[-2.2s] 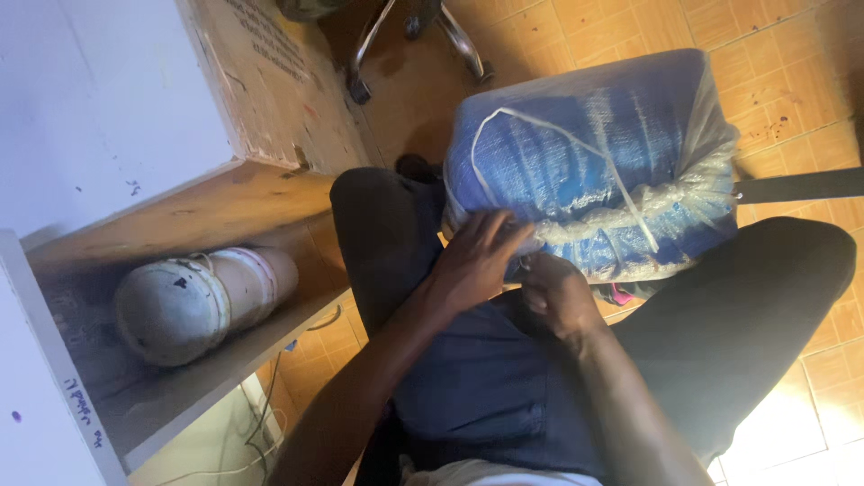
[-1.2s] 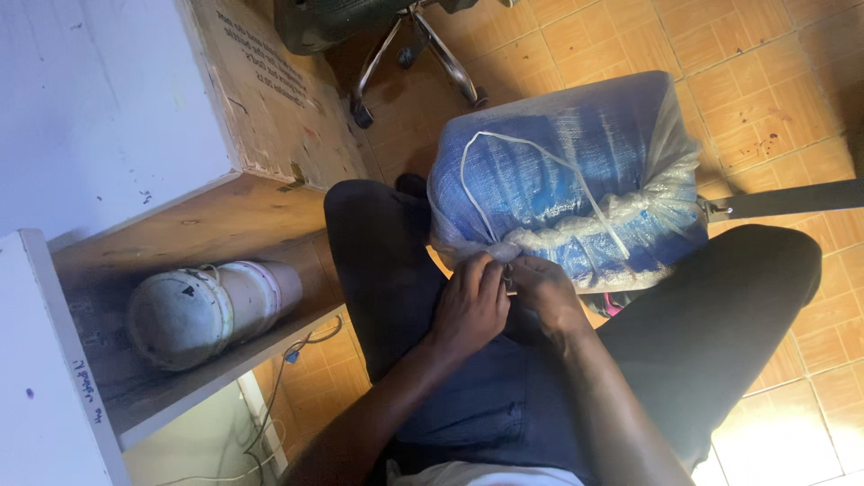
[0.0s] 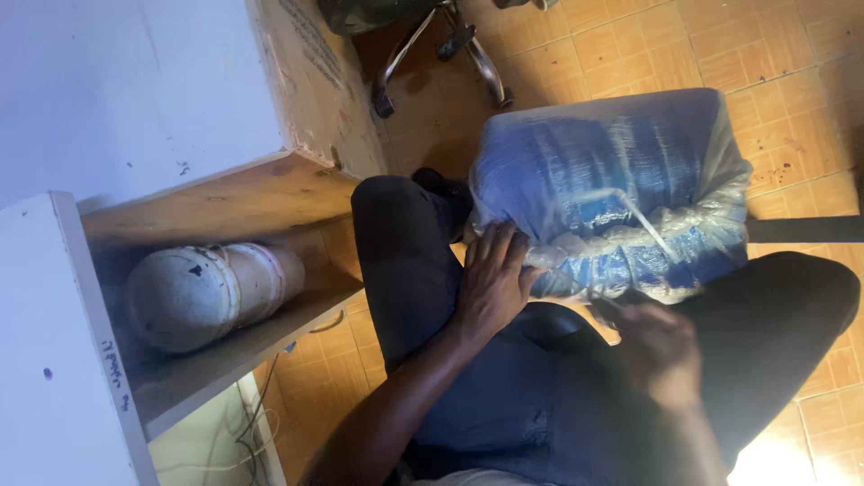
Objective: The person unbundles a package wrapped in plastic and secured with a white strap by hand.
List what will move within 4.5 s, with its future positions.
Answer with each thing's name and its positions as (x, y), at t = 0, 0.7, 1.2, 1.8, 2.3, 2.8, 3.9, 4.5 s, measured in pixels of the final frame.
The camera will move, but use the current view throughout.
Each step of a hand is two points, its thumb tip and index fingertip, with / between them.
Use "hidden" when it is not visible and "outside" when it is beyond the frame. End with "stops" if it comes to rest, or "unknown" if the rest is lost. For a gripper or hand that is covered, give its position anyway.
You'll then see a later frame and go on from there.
white strap: (635, 213) (745, 306) (801, 353) (752, 317) (692, 273) (704, 273) (521, 260) (667, 225)
blue plastic-wrapped package: (610, 193) (615, 197) (622, 200) (613, 199) (614, 196) (621, 202) (624, 214) (623, 204)
left hand: (540, 269)/(525, 238) (545, 262)/(530, 247) (577, 273)/(568, 242) (560, 261)/(560, 248) (536, 286)/(519, 251) (534, 274)/(521, 254) (528, 261)/(517, 255) (522, 255)/(514, 247)

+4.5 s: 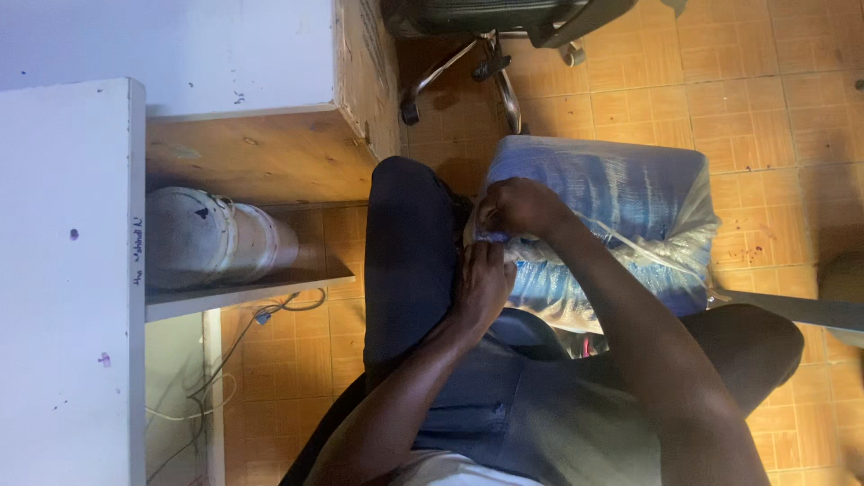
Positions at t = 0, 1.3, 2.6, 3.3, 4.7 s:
white strap: (635, 247) (575, 198) (583, 208) (591, 196) (589, 181)
left hand: (505, 259)/(500, 249) (499, 279)/(506, 256) (493, 284)/(508, 261) (497, 275)/(514, 245) (500, 277)/(496, 254)
right hand: (480, 226)/(482, 215) (526, 294)/(525, 285) (515, 285)/(518, 291) (503, 279)/(510, 280) (515, 271)/(519, 264)

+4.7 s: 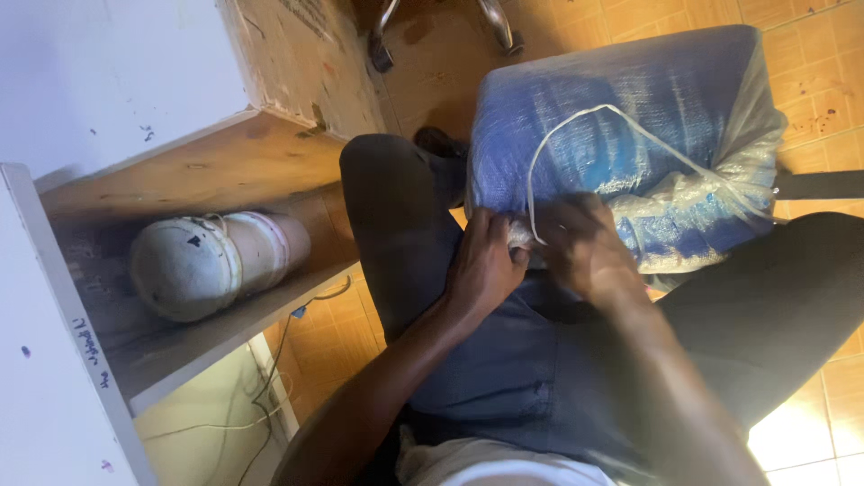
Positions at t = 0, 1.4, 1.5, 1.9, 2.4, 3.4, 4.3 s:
white strap: (607, 108) (460, 95) (450, 91) (386, 149) (386, 174) (471, 137) (471, 132)
blue plastic-wrapped package: (624, 151) (622, 184) (626, 187) (638, 196) (637, 182) (628, 168) (631, 160)
left hand: (518, 248)/(508, 223) (506, 241)/(492, 211) (507, 245)/(492, 217) (506, 248)/(498, 235) (504, 244)/(501, 241) (507, 256)/(498, 251) (517, 257)/(512, 247)
right hand: (533, 243)/(536, 233) (473, 176)/(471, 192) (470, 182)/(469, 198) (454, 211)/(461, 205) (467, 223)/(463, 217) (539, 268)/(534, 262) (521, 260)/(526, 261)

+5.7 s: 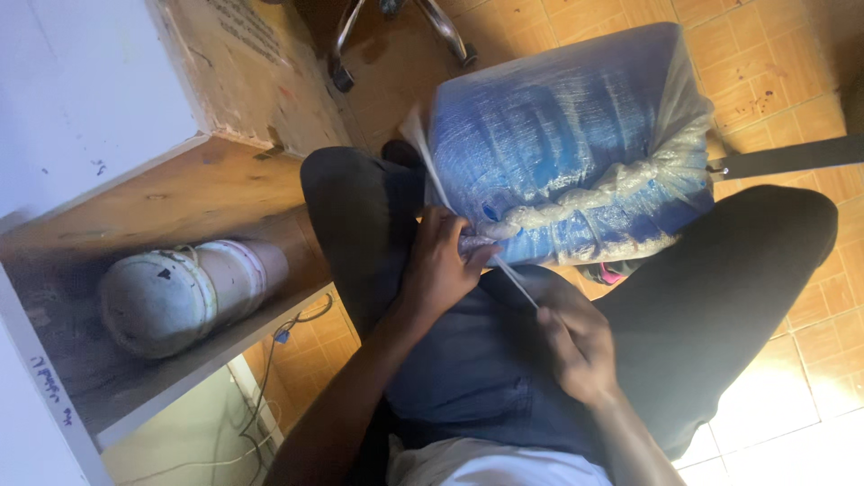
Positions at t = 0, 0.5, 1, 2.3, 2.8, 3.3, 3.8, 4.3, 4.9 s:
white strap: (513, 277) (551, 323) (594, 290) (556, 203) (553, 209) (555, 212) (552, 205) (549, 201) (538, 195)
left hand: (498, 251)/(470, 232) (501, 238)/(489, 236) (489, 239)/(498, 229) (489, 239)/(481, 233) (487, 241)/(486, 232) (486, 238)/(486, 226) (480, 238)/(483, 227) (482, 234)/(487, 225) (484, 225)/(489, 218)
right hand: (545, 310)/(550, 338) (606, 380)/(641, 425) (678, 324)/(690, 342) (509, 240)/(511, 233) (499, 243)/(498, 236) (489, 239)/(495, 232) (483, 252)/(495, 244) (497, 245)/(505, 242) (496, 237)/(496, 235)

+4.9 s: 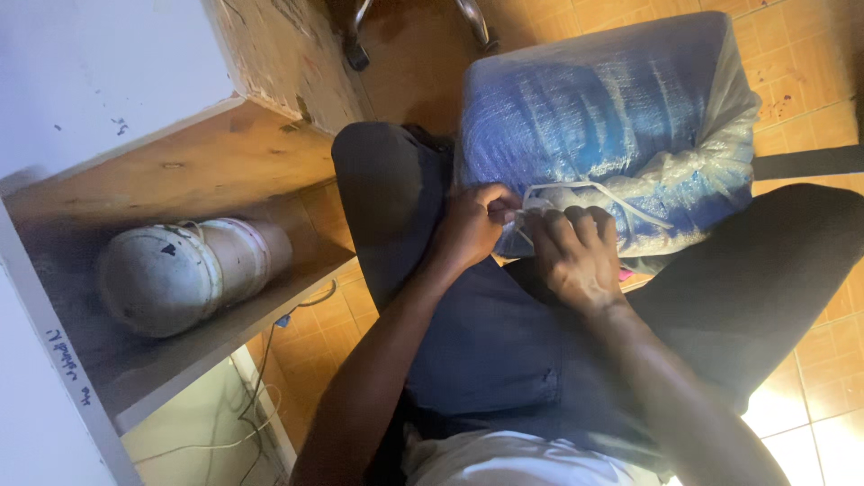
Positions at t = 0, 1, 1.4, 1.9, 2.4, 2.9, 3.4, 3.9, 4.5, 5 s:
white strap: (581, 185) (549, 231) (553, 254) (666, 158) (531, 100) (485, 139) (432, 173) (434, 116) (557, 159) (594, 355)
blue plastic-wrapped package: (607, 135) (604, 141) (605, 142) (592, 149) (600, 146) (604, 149) (595, 145) (583, 125) (569, 149) (604, 147)
left hand: (517, 215)/(522, 208) (514, 217)/(520, 210) (506, 214)/(519, 214) (503, 209)/(515, 211) (506, 211)/(514, 207) (508, 220)/(519, 211) (501, 205)/(514, 206) (509, 210)/(504, 210) (510, 224)/(508, 218) (509, 229)/(516, 236)
right hand: (537, 227)/(535, 225) (581, 248)/(573, 248) (609, 317)/(612, 319) (702, 32)/outside (530, 253)/(573, 217) (511, 218)/(524, 248) (434, 163)/(467, 196) (469, 112)/(493, 154) outside/(653, 105) unknown

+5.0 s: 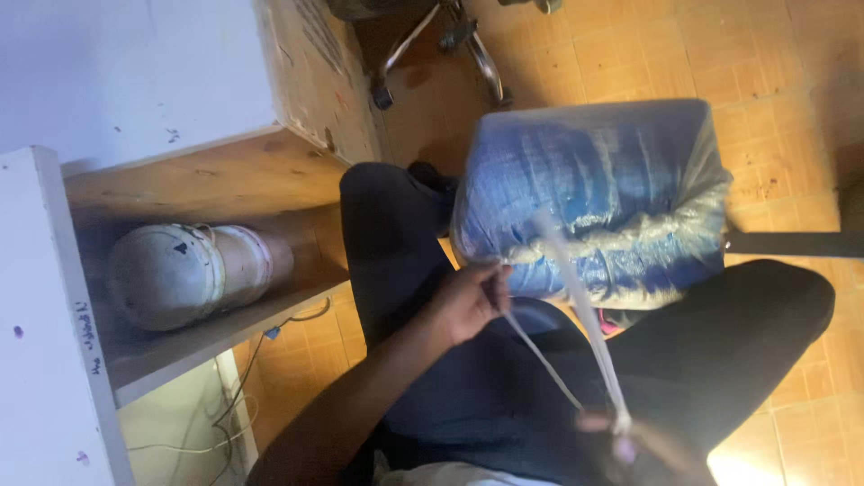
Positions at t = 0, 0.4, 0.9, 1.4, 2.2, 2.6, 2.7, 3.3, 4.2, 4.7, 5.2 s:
white strap: (567, 392) (576, 329) (474, 237) (476, 239) (513, 261) (527, 260) (527, 260) (551, 281) (563, 274) (560, 272) (577, 262)
blue plastic-wrapped package: (591, 203) (599, 204) (600, 202) (606, 198) (618, 197) (621, 196) (619, 197) (614, 191) stops
left hand: (501, 265)/(507, 273) (507, 273)/(500, 268) (500, 267)/(499, 271) (498, 267)/(505, 265) (510, 266)/(506, 263) (508, 269)/(504, 268) (508, 269)/(502, 269) (495, 258)/(493, 258) (507, 260)/(504, 260) (505, 264)/(500, 262) (517, 260)/(516, 254)

